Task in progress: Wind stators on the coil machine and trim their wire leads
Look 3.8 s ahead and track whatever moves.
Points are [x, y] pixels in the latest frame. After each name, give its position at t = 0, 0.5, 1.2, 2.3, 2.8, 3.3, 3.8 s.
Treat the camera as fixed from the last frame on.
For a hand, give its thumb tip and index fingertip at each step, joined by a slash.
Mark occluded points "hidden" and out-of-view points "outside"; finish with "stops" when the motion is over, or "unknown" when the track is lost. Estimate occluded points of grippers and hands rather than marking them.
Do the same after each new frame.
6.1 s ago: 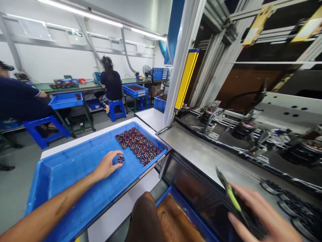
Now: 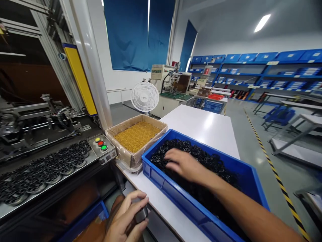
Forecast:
steel stator core: hidden [126, 215] [143, 219] [138, 222] [142, 222] outside outside
black plastic stator end cap: hidden [120, 219] [138, 221] [133, 224] [138, 224] hidden hidden
black plastic stator end cap: hidden [186, 151] [149, 219] [144, 221] [147, 223] outside outside
right hand: [169, 174]/[165, 168] [186, 154]/[184, 154] [157, 219]/[147, 212] [153, 226]/[144, 212] [151, 233]/[143, 215] unknown

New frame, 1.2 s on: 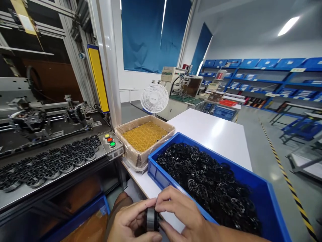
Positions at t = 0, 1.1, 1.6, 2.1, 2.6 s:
steel stator core: [150, 219] [147, 221] [150, 222] outside [4, 188]
black plastic stator end cap: [157, 220] [153, 222] [155, 224] outside [2, 184]
left hand: [158, 240]/[154, 200] outside/[154, 201] [157, 241]/[157, 202] [2, 194]/outside unknown
right hand: [164, 221]/[156, 212] [160, 228]/[154, 212] [158, 235]/[151, 215] unknown

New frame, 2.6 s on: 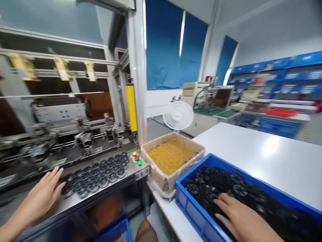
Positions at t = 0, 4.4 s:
right hand: [220, 213]/[213, 204] [230, 230]/[214, 224]

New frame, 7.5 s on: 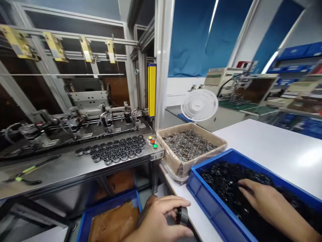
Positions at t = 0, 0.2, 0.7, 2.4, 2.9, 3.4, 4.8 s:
steel stator core: [184, 216] [193, 228] [201, 239] outside [84, 160] [85, 156] hidden
black plastic stator end cap: [179, 216] [188, 226] [194, 238] outside hidden hidden hidden
black plastic stator end cap: [241, 187] [217, 227] outside outside [84, 157] [85, 153] hidden
left hand: outside/[193, 207] outside/[201, 215] outside/[207, 222] unknown
right hand: [238, 186]/[236, 187] [227, 223]/[220, 217] outside/[210, 235] outside/[202, 230] unknown

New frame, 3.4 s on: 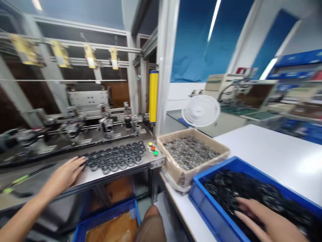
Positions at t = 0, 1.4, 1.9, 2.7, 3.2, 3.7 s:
steel stator core: hidden [176, 155] [184, 166] outside outside outside
left hand: [88, 166]/[89, 161] [180, 159]/[180, 155] [189, 168]/[187, 165] outside outside outside
right hand: [238, 214]/[233, 205] outside/[258, 235] unknown

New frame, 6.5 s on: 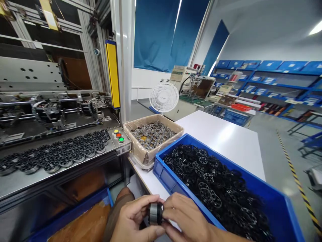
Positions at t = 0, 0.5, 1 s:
black plastic stator end cap: [160, 214] [158, 220] [159, 221]
left hand: [163, 230]/[159, 197] [160, 241]/[157, 201] outside/[159, 202]
right hand: [167, 219]/[161, 220] [167, 224]/[160, 214] [165, 230]/[160, 212]

